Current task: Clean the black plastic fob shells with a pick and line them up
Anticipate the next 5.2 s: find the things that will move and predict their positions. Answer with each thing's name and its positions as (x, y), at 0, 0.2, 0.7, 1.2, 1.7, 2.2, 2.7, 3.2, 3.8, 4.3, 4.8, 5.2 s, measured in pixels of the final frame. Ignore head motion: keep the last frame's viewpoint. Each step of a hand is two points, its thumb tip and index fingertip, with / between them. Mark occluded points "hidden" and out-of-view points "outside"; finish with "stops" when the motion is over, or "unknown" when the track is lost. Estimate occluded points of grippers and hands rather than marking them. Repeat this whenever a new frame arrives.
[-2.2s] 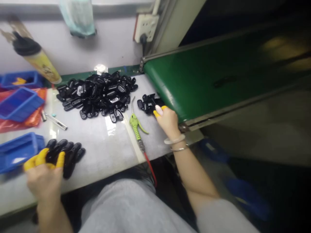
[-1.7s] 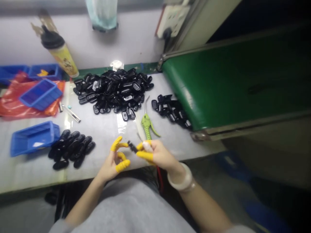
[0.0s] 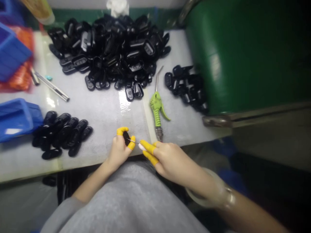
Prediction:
white-handled metal pick: (140, 146) (140, 147) (141, 147) (140, 147) (145, 147) (146, 140) (146, 142) (142, 140) (167, 122) (183, 86) (155, 136) (143, 144)
black plastic fob shell: (126, 138) (128, 138) (128, 139) (127, 138) (126, 138) (103, 137) (96, 132) (40, 147) (33, 138) hidden hidden hidden
black plastic fob shell: hidden hidden hidden hidden hidden hidden hidden hidden hidden hidden (140, 138) (125, 136)
left hand: (133, 137)/(128, 131) (133, 138)/(130, 131) (134, 138)/(130, 132) (134, 139)/(130, 132) (133, 139)/(128, 131) (110, 138)/(100, 125) (103, 135)/(95, 124) (47, 144)/(38, 134) (43, 135)/(33, 125) (103, 141)/(105, 135) (145, 143)/(143, 131) (137, 138)/(125, 127)
right hand: (148, 154)/(145, 152) (146, 153)/(144, 155) (145, 154)/(139, 151) (147, 154)/(144, 151) (149, 154)/(142, 143) (148, 147)/(143, 137) (149, 149)/(143, 139) (145, 147)/(141, 137) (163, 123)/(161, 122) (184, 94)/(184, 92) (148, 135)/(148, 141) (151, 150)/(145, 142)

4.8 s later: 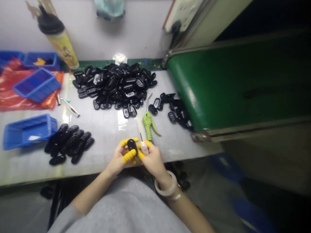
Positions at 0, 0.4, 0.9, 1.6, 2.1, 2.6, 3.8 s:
white-handled metal pick: (143, 146) (135, 152) (135, 153) (134, 151) (134, 151) (134, 152) (170, 115)
black plastic fob shell: (132, 147) (121, 146) (122, 146) (122, 146) (123, 147) (122, 146) (75, 137)
left hand: (134, 150)/(135, 142) (129, 147)/(122, 139) (130, 148)/(124, 140) (129, 148)/(124, 142) (129, 148)/(124, 142) (129, 147)/(122, 141) (77, 140)/(67, 128)
right hand: (138, 144)/(139, 150) (141, 157)/(137, 151) (141, 157)/(140, 156) (136, 154)/(137, 155) (137, 156)/(136, 154) (135, 155)/(135, 159) (170, 118)/(172, 119)

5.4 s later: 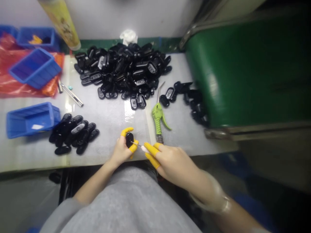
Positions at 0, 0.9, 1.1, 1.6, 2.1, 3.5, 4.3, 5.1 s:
white-handled metal pick: (143, 148) (142, 148) (142, 148) (147, 147) hidden (180, 120) (144, 149) (141, 146)
black plastic fob shell: (130, 139) (131, 140) (131, 140) (129, 138) (80, 132) hidden hidden hidden
black plastic fob shell: hidden hidden hidden hidden hidden (173, 120) (130, 141) (130, 141)
right hand: (149, 153)/(147, 148) (147, 153)/(145, 156) (147, 154)/(145, 156) (149, 151)/(142, 146) unknown

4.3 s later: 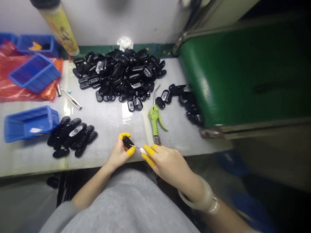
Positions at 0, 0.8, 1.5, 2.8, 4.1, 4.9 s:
white-handled metal pick: (141, 150) (139, 147) (139, 148) (151, 136) (146, 137) (140, 150)
black plastic fob shell: (128, 142) (128, 143) (128, 143) (82, 133) (80, 135) (80, 135)
black plastic fob shell: (160, 102) (160, 102) (160, 102) (160, 102) (129, 143) (127, 144)
left hand: (135, 147)/(130, 137) (134, 145)/(129, 137) (134, 146)/(130, 138) (84, 136)/(83, 127) (130, 140)/(128, 132) (136, 148)/(130, 139)
right hand: (145, 152)/(146, 152) (145, 152)/(143, 150) (141, 153)/(141, 155) (152, 139)/(148, 135) (145, 146)/(144, 134) (145, 155)/(143, 153)

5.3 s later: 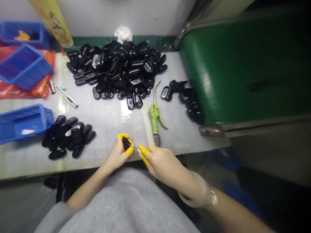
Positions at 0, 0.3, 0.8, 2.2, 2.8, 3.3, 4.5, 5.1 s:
white-handled metal pick: (138, 150) (138, 149) (138, 150) (219, 93) (143, 146) (135, 149) stops
black plastic fob shell: (126, 144) (127, 144) (125, 143) (51, 136) hidden hidden hidden hidden
left hand: (133, 146)/(128, 139) (133, 146)/(129, 139) (135, 146)/(127, 138) (59, 133)/(50, 126) (130, 144)/(123, 130) (131, 144)/(125, 135) (129, 142)/(125, 135) (130, 142)/(125, 135)
right hand: (145, 157)/(143, 156) (141, 153)/(142, 159) (142, 155)/(138, 153) (202, 100)/(208, 92) (134, 149)/(135, 138) (142, 154)/(140, 152) (141, 154)/(137, 151) (140, 155)/(135, 150)

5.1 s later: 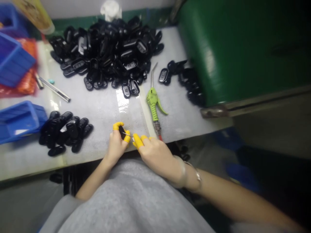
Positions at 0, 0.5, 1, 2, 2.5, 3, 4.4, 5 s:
white-handled metal pick: (133, 138) (145, 134) (151, 126) (169, 94) (140, 134) (137, 138) (138, 140) (136, 139)
black plastic fob shell: (122, 132) (121, 131) (52, 130) hidden hidden hidden hidden hidden
black plastic fob shell: (163, 76) (163, 76) (163, 76) (165, 88) (122, 133) stops
left hand: (129, 132)/(124, 126) (128, 130)/(122, 124) (63, 126)/(53, 121) (120, 131)/(119, 121) (132, 135)/(126, 123) (132, 136)/(126, 126) stops
right hand: (140, 144)/(135, 140) (144, 138)/(139, 134) (148, 130)/(145, 124) (162, 99)/(164, 96) (141, 136)/(138, 132) (141, 141)/(144, 144) (140, 143)/(140, 141) (139, 142)/(142, 143)

